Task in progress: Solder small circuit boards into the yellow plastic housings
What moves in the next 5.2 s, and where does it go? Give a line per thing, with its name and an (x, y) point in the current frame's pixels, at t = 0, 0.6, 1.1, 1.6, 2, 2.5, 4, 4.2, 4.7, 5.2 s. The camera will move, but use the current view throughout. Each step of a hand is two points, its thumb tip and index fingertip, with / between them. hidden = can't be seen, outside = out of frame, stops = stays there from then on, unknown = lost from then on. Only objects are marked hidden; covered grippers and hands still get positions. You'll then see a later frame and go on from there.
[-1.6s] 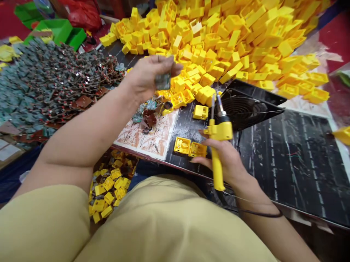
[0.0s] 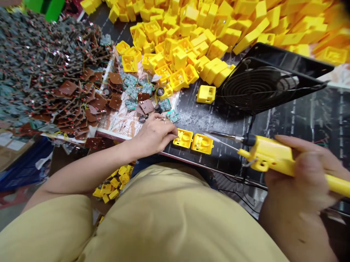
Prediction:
yellow soldering gun: (273, 157) (234, 157) (228, 157) (232, 154) (231, 155) (235, 133) (183, 120) (207, 118) (247, 138) (250, 170)
small green wired circuit board: (173, 116) (173, 116) (173, 116) (173, 116) (173, 116) (173, 116) (171, 124) hidden hidden hidden
left hand: (174, 134)/(173, 137) (170, 136)/(171, 140) (174, 129)/(173, 131) (174, 129)/(172, 132) (173, 129)/(171, 133) (156, 122)/(156, 120) (167, 130)/(169, 130) (173, 133)/(173, 132) (175, 137)/(174, 139) (175, 135)/(173, 137)
right hand: (281, 153)/(287, 133) (233, 167)/(251, 150) (227, 167)/(241, 169) (235, 168)/(239, 165) (232, 165)/(247, 167) (198, 157)/(204, 143) (170, 138)/(172, 128) (178, 155)/(187, 128) (232, 173)/(227, 149) (247, 182)/(270, 163)

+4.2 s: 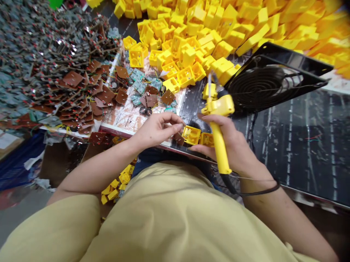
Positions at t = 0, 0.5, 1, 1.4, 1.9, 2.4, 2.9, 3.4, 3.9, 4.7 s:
yellow soldering gun: (219, 111) (264, 127) (262, 160) (230, 162) (234, 163) (232, 162) (243, 158) (249, 146) (256, 134) (235, 128)
yellow plastic housing: (191, 135) (194, 134) (192, 134) (192, 134) (193, 135) (193, 135) (193, 135) (195, 134) (124, 34) hidden
small green wired circuit board: (172, 101) (172, 101) (172, 101) (172, 101) (172, 101) (172, 101) (172, 101) (172, 101) (172, 101) (170, 119)
left hand: (184, 126)/(182, 126) (183, 132)/(181, 134) (183, 130)/(180, 132) (183, 130)/(180, 133) (183, 130)/(181, 133) (183, 129)/(181, 133) (184, 130)/(180, 133) (189, 137)/(201, 122) (115, 80)/(164, 69) (166, 122)/(165, 121)
right hand: (188, 149)/(199, 121) (250, 162)/(243, 139) (259, 173)/(283, 152) (234, 174)/(238, 176) (243, 179)/(245, 178) (241, 177)/(249, 178) (253, 179)/(250, 171) unknown

